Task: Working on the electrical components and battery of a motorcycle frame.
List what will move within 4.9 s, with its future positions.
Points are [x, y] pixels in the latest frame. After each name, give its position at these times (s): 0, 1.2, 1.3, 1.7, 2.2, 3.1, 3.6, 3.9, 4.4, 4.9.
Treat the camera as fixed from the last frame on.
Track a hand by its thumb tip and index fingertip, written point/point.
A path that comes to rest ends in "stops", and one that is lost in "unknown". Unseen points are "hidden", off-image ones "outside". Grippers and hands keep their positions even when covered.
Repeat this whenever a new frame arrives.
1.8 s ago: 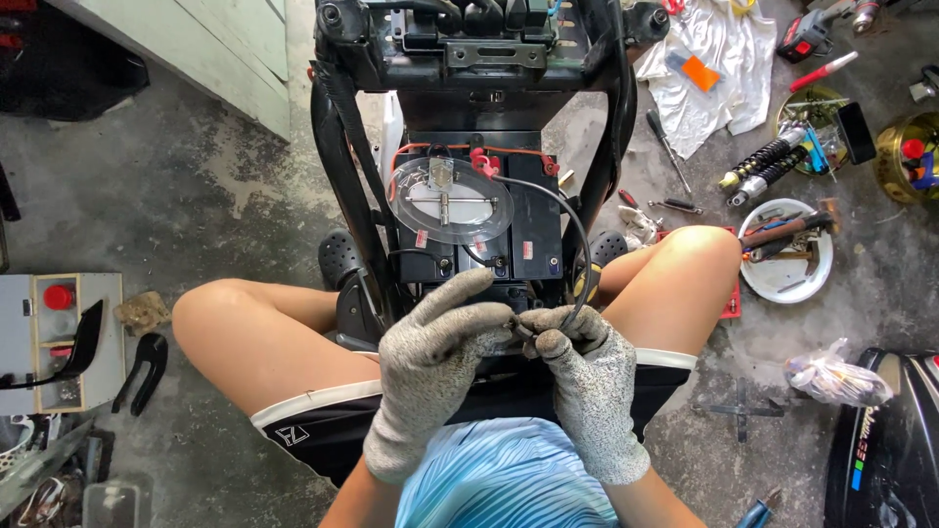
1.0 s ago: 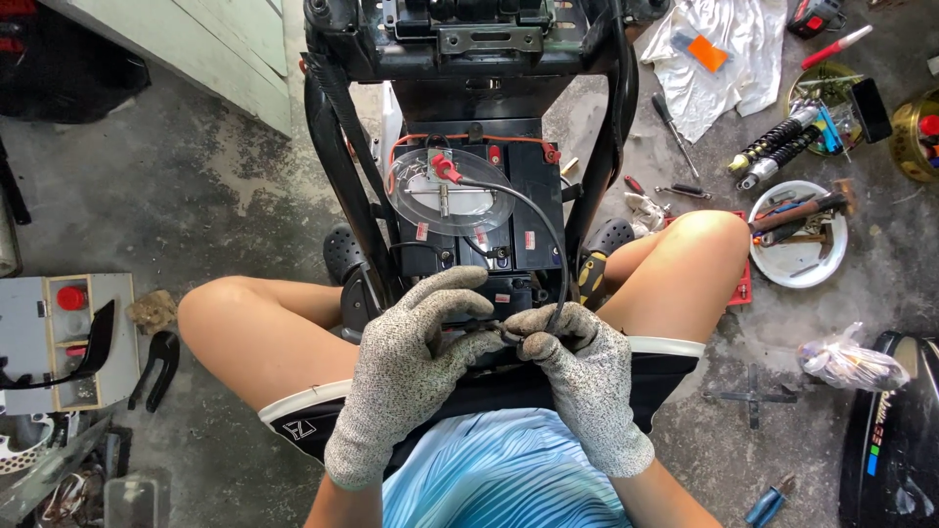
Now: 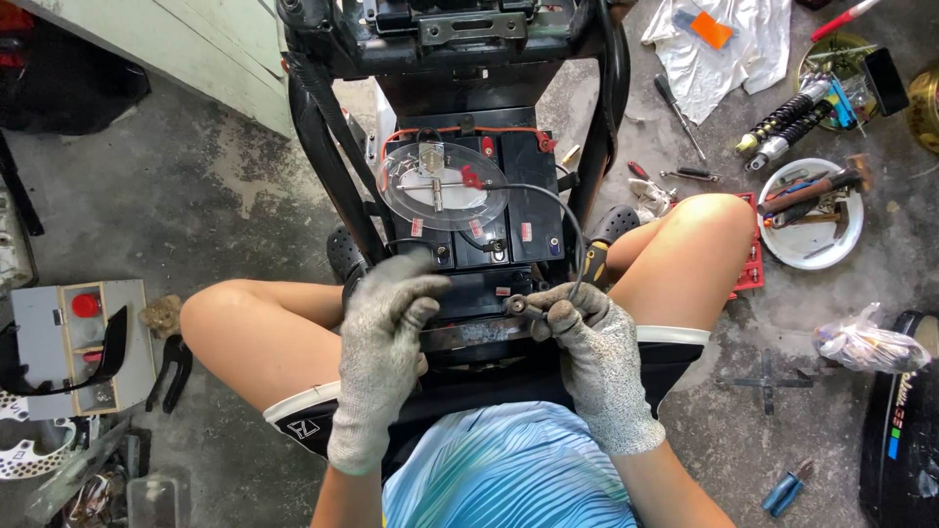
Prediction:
black cable with red terminal cap: [572, 217] [604, 188] [602, 192] [623, 185] [581, 166] [579, 174] stops
small metal bolt: hidden [560, 253] [564, 254] [551, 264] [526, 275] [564, 226] [560, 228] stops
left hand: [439, 298]/[440, 279] [548, 253]/[543, 233] [552, 256]/[546, 234] [535, 269]/[532, 248] [515, 278]/[511, 260] [558, 236]/[553, 218] [547, 236]/[545, 220] stops
right hand: [558, 305]/[533, 304] [578, 245]/[569, 249] [576, 247]/[566, 250] [584, 254]/[572, 255] [542, 219]/[538, 227] [558, 231]/[554, 241] [561, 229]/[560, 236] stops

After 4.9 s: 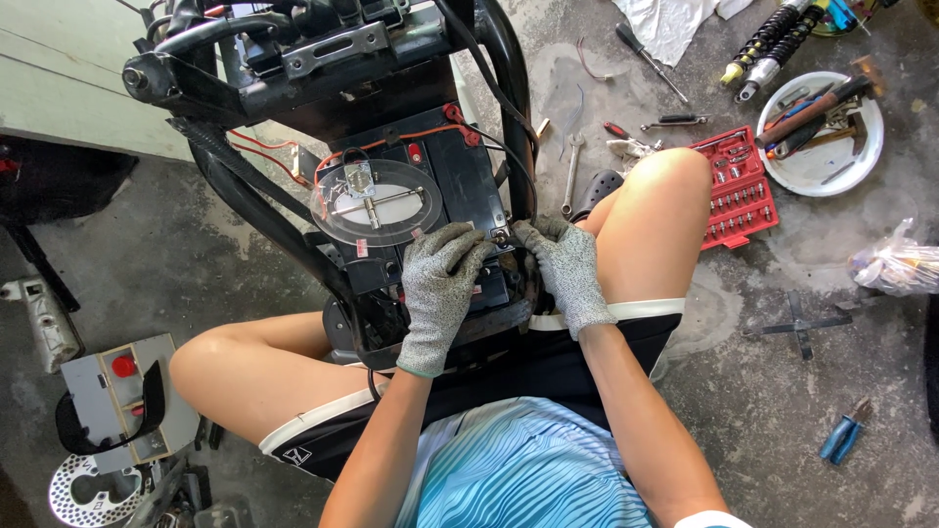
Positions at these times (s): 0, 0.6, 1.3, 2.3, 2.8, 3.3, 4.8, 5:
left hand: [487, 250]/[478, 234] [486, 252]/[476, 235] [493, 247]/[482, 233] [508, 226]/[498, 219] stops
right hand: [516, 227]/[519, 236] [517, 225]/[518, 230] [517, 224]/[516, 230] [517, 220]/[516, 226] [515, 215]/[517, 220] [516, 214]/[520, 224] [514, 238]/[517, 217] [519, 240]/[515, 216]

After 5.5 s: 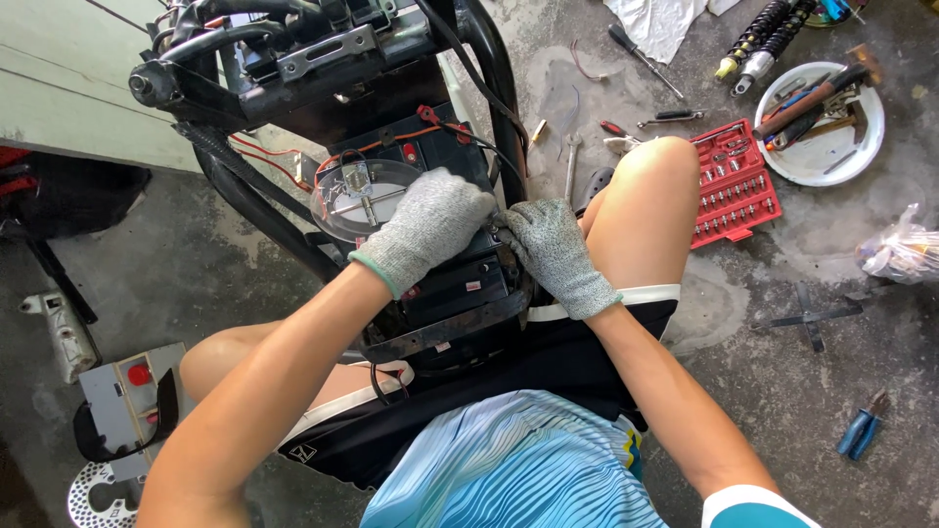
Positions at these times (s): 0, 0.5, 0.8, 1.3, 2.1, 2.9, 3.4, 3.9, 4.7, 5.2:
black cable with red terminal cap: [509, 163] [510, 160] [508, 160] [506, 160] [504, 157] [503, 159] [503, 169] [518, 218] [546, 303] [541, 315]
left hand: [477, 220]/[475, 219] [480, 218]/[468, 220] [482, 218]/[471, 223] [492, 220]/[489, 219] [487, 218]/[485, 219] [503, 223]/[495, 225] [497, 252]/[492, 248] [497, 266]/[490, 258] [487, 232]/[484, 236] [492, 227]/[493, 225]
right hand: [504, 236]/[505, 215] [503, 236]/[502, 217] [502, 234]/[503, 218] [506, 236]/[510, 217] [504, 239]/[508, 220] [511, 245]/[510, 222] [515, 249]/[511, 223] [440, 167]/[432, 136] [598, 269]/[596, 270] [593, 305]/[570, 314]

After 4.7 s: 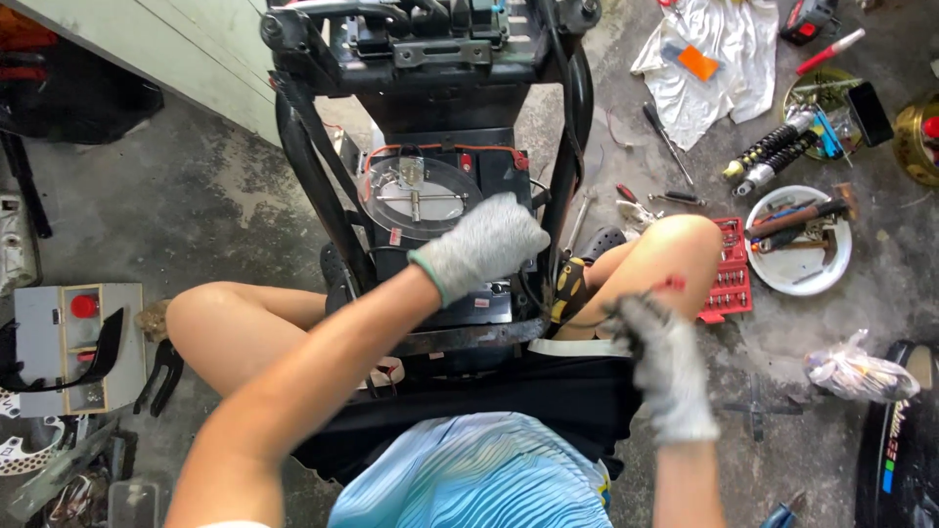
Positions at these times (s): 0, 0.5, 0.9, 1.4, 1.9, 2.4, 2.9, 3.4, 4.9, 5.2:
black cable with red terminal cap: [565, 326] [556, 336] [578, 320] [590, 308] [592, 311] [592, 309] [590, 312] [591, 312] [497, 324] [513, 316]
left hand: [527, 247]/[522, 250] [527, 244]/[528, 242] [525, 251]/[520, 248] [517, 254]/[510, 252] [524, 253]/[518, 252] [519, 258]/[514, 254] [516, 260]/[511, 253] [520, 254]/[519, 253] [499, 351]/[490, 358] [504, 354]/[497, 353]
right hand: [624, 304]/[617, 305] [610, 336]/[581, 341] [639, 316]/[612, 323] [661, 297]/[634, 303] [661, 295]/[631, 299] [659, 290]/[630, 293] [658, 290]/[627, 295] [655, 291]/[624, 295] [554, 435]/[534, 441] [521, 269]/[551, 243]

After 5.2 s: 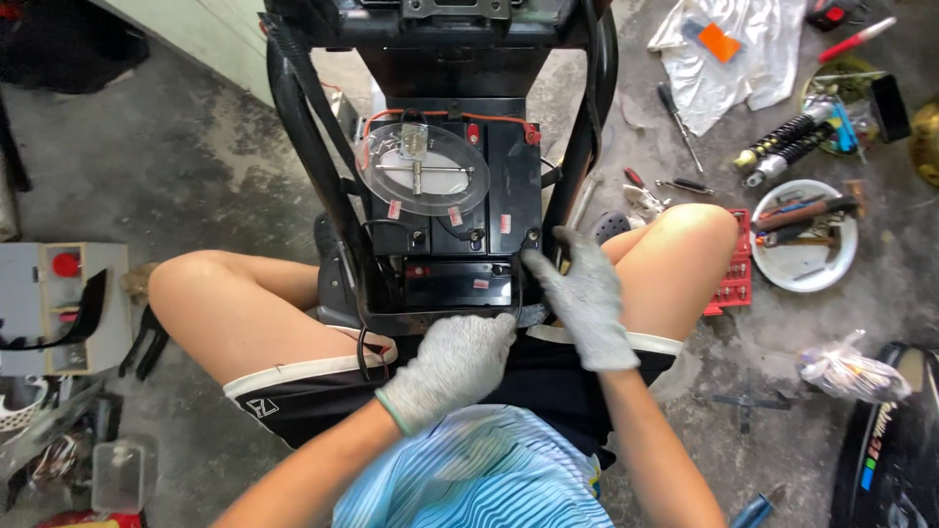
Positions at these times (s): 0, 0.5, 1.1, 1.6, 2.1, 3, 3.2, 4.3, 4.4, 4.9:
black cable with red terminal cap: [519, 301] [487, 306] [474, 286] [478, 226] [488, 205] [502, 198] [507, 208] [476, 220] [477, 220] [486, 227]
left hand: [508, 339]/[500, 337] [422, 331]/[413, 328] [382, 283]/[387, 276] [483, 140]/[481, 154] [472, 137]/[477, 125] [515, 135]/[494, 128] [514, 141]/[483, 129] [504, 148]/[478, 139] [504, 145]/[482, 139] [533, 164]/[538, 154]
right hand: [530, 253]/[562, 229] [519, 260]/[544, 232] [534, 272]/[548, 226] [489, 266]/[491, 245] [487, 255]/[493, 240] [543, 264]/[546, 240] [563, 267]/[565, 247] [489, 277]/[503, 274] [491, 277]/[502, 273] [556, 232]/[548, 218]

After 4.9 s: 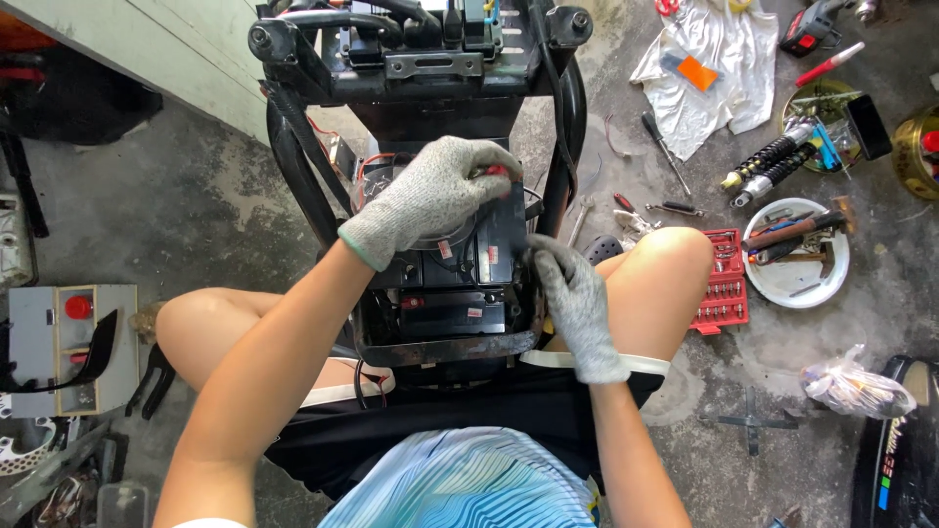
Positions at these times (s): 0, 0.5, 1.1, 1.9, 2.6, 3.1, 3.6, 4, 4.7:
black cable with red terminal cap: [471, 249] [478, 265] [503, 236] [481, 230] [484, 215] [470, 204] [469, 199] [467, 197] [479, 211]
left hand: [512, 189]/[518, 179] [473, 217]/[501, 221] [477, 180]/[466, 168] [477, 156]/[470, 143] [527, 156]/[498, 148] [508, 144]/[490, 143] [521, 145]/[498, 141] [502, 144]/[480, 141] [495, 127]/[475, 157]
right hand: [541, 251]/[535, 238] [488, 232]/[479, 234] [475, 196]/[476, 179] [548, 277]/[549, 258] [480, 227]/[498, 201] [464, 230]/[483, 240] [451, 231]/[473, 248] [427, 232]/[455, 246] [455, 190]/[456, 188]

